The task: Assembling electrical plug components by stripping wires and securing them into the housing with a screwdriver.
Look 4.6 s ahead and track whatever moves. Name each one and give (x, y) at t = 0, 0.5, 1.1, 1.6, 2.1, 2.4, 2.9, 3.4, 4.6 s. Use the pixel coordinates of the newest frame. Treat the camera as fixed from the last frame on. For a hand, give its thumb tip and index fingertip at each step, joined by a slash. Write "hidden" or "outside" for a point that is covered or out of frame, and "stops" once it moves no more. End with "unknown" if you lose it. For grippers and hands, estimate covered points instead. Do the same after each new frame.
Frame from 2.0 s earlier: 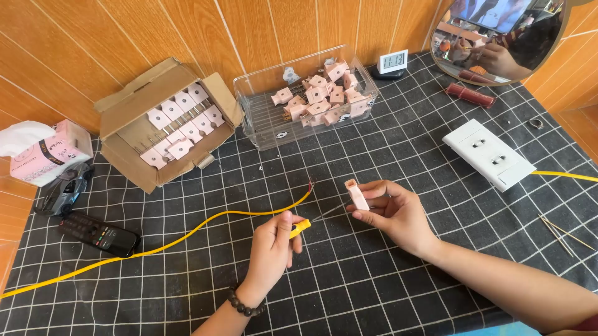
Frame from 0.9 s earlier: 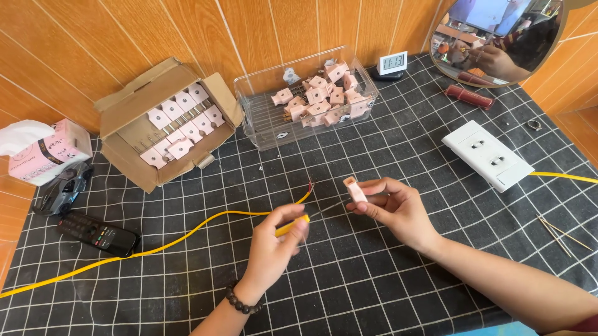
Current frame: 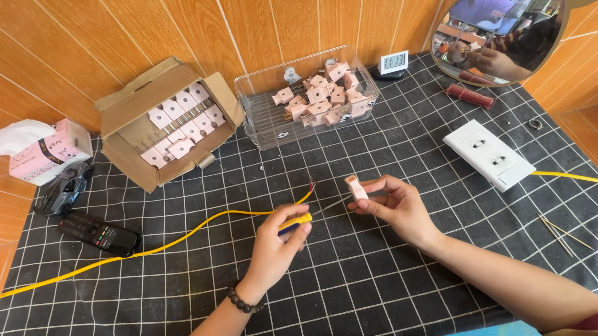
left hand: (308, 226)/(311, 210) (307, 225)/(309, 207) (295, 216)/(305, 212) (294, 216)/(309, 217) (290, 214)/(307, 218) (301, 223)/(307, 213) (295, 215)/(305, 214) (292, 214)/(306, 218) (307, 229)/(312, 211)

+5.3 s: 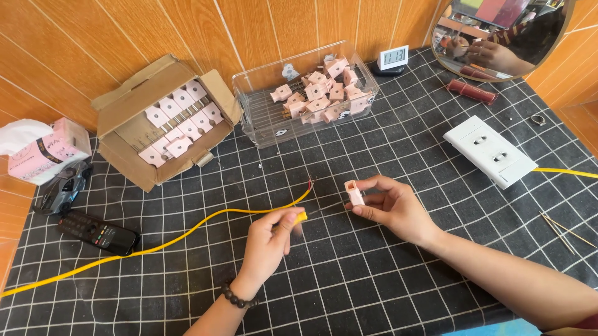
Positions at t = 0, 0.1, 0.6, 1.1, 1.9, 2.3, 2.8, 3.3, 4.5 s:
pink plug housing half, ribbed inside: (354, 194) (353, 195) (352, 194) (363, 189) (363, 187) (366, 191) (381, 246) (379, 174) (388, 148)
pink plug housing cover half: hidden hidden (358, 192) (380, 187) (375, 233) (375, 233) (374, 238) (375, 178) (384, 163)
right hand: (358, 213)/(353, 189) (357, 211)/(352, 189) (356, 213)/(353, 190) (354, 200)/(354, 190) (367, 182)/(357, 186) (364, 189)/(360, 186) (387, 256)/(382, 248) (379, 184)/(383, 174) (388, 157)/(391, 151)

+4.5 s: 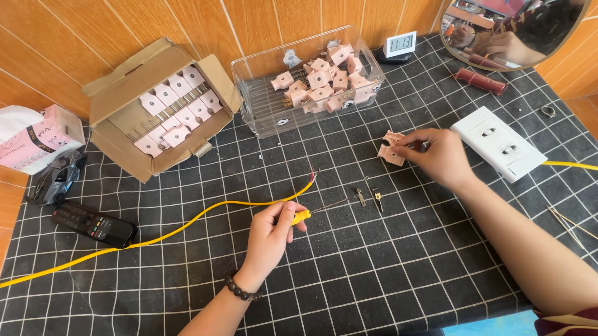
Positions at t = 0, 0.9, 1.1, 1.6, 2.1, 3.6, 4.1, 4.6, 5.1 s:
pink plug housing half, ribbed inside: (394, 140) (392, 156) (392, 157) (405, 146) stops
metal plug prong: (377, 199) (377, 199) (377, 199) (377, 199) hidden (370, 179) (369, 179) (368, 181) (366, 183)
black remote control: (94, 225) (94, 225) (94, 225) (94, 225) (94, 225) (90, 219) (95, 215) stops
left hand: (293, 207)/(306, 209) (295, 207)/(307, 210) (295, 207)/(306, 210) (295, 207)/(306, 208) (300, 211)/(311, 213) (136, 221)/(94, 214) (149, 205)/(106, 199) (150, 202)/(105, 192) (148, 204)/(99, 199)
right hand: (394, 149)/(397, 142) (396, 168)/(395, 138) (392, 172)/(393, 136) (396, 161)/(393, 144) (373, 203)/(366, 202) (371, 182)/(370, 179) (372, 184)/(369, 180) (368, 187)/(366, 182) (367, 188)/(365, 185)

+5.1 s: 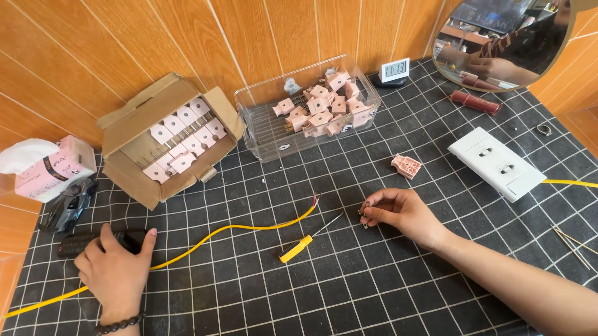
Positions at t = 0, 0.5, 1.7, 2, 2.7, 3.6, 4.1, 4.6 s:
yellow-handled screwdriver: (304, 243) (304, 243) (304, 243) (304, 243) (313, 227) (311, 237) stops
metal plug prong: (365, 207) (365, 207) (368, 203) (369, 201) (373, 196) (370, 211) stops
left hand: (153, 232)/(105, 228) (139, 230)/(99, 226) (127, 222)/(75, 218) (308, 262)/(306, 242) (319, 234)/(318, 221) (312, 240)/(317, 239) (303, 235)/(316, 230) (318, 244)/(318, 228)
right hand: (367, 213)/(365, 210) (366, 212)/(364, 210) (369, 208)/(367, 205) (371, 205)/(369, 202) (378, 199)/(373, 196) (375, 214)/(369, 211) (373, 218)/(370, 213) (372, 219)/(368, 215)

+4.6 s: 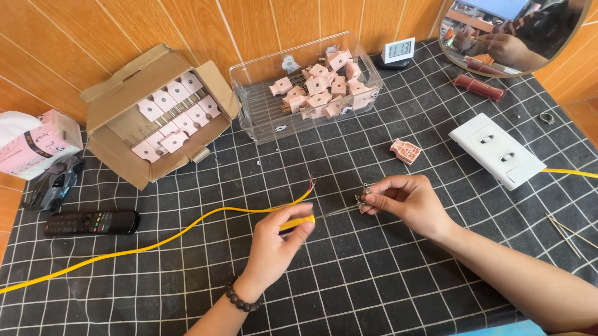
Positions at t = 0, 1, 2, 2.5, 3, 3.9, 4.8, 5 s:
metal plug prong: (360, 201) (360, 201) (353, 207) (365, 190) (366, 194) (364, 196) (364, 195) (368, 189)
metal plug prong: (365, 195) (365, 194) (347, 228) stops
left hand: (313, 225)/(313, 210) (295, 213)/(308, 218) (287, 208)/(297, 211) (308, 226)/(307, 215) (306, 225)/(314, 219) (301, 218)/(307, 205) (299, 214)/(310, 220) (308, 219)/(308, 207)
right hand: (368, 201)/(365, 198) (368, 200)/(364, 197) (364, 203)/(360, 201) (370, 196)/(358, 185) (369, 200)/(362, 194) (366, 203)/(363, 196) (362, 198)/(360, 190) (365, 190)/(363, 183)

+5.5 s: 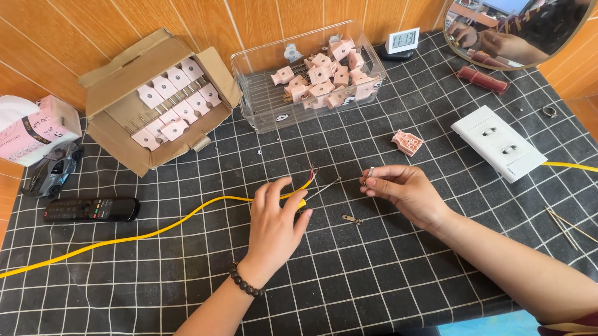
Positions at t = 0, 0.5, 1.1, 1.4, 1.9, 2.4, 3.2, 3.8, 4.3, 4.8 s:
yellow-handled screwdriver: (303, 203) (303, 203) (303, 203) (303, 203) (303, 203) (303, 203) (303, 203) (303, 203) (283, 187) (293, 213)
metal plug prong: (368, 177) (361, 188) (355, 208) (354, 212) (354, 217) (354, 218) (355, 227) (353, 221) (354, 209) (355, 201)
yellow cable with stripped end: (167, 229) (174, 243) (178, 239) (179, 238) (180, 239) (179, 238) (183, 244) (187, 251) (185, 249) (184, 246)
left hand: (306, 210)/(304, 193) (311, 218)/(324, 200) (320, 230)/(352, 228) (321, 231)/(354, 231) (320, 230)/(354, 230) (320, 229)/(351, 229) (332, 245)/(358, 238) (317, 226)/(317, 196) (273, 195)/(283, 184) (291, 213)/(293, 213)
right hand: (367, 180)/(362, 171) (364, 195)/(356, 190) (359, 212)/(350, 208) (358, 217)/(349, 215) (359, 219)/(348, 218) (360, 220)/(348, 218) (361, 227)/(358, 220) (359, 223)/(354, 215) (357, 209)/(353, 203) (358, 207)/(357, 201)

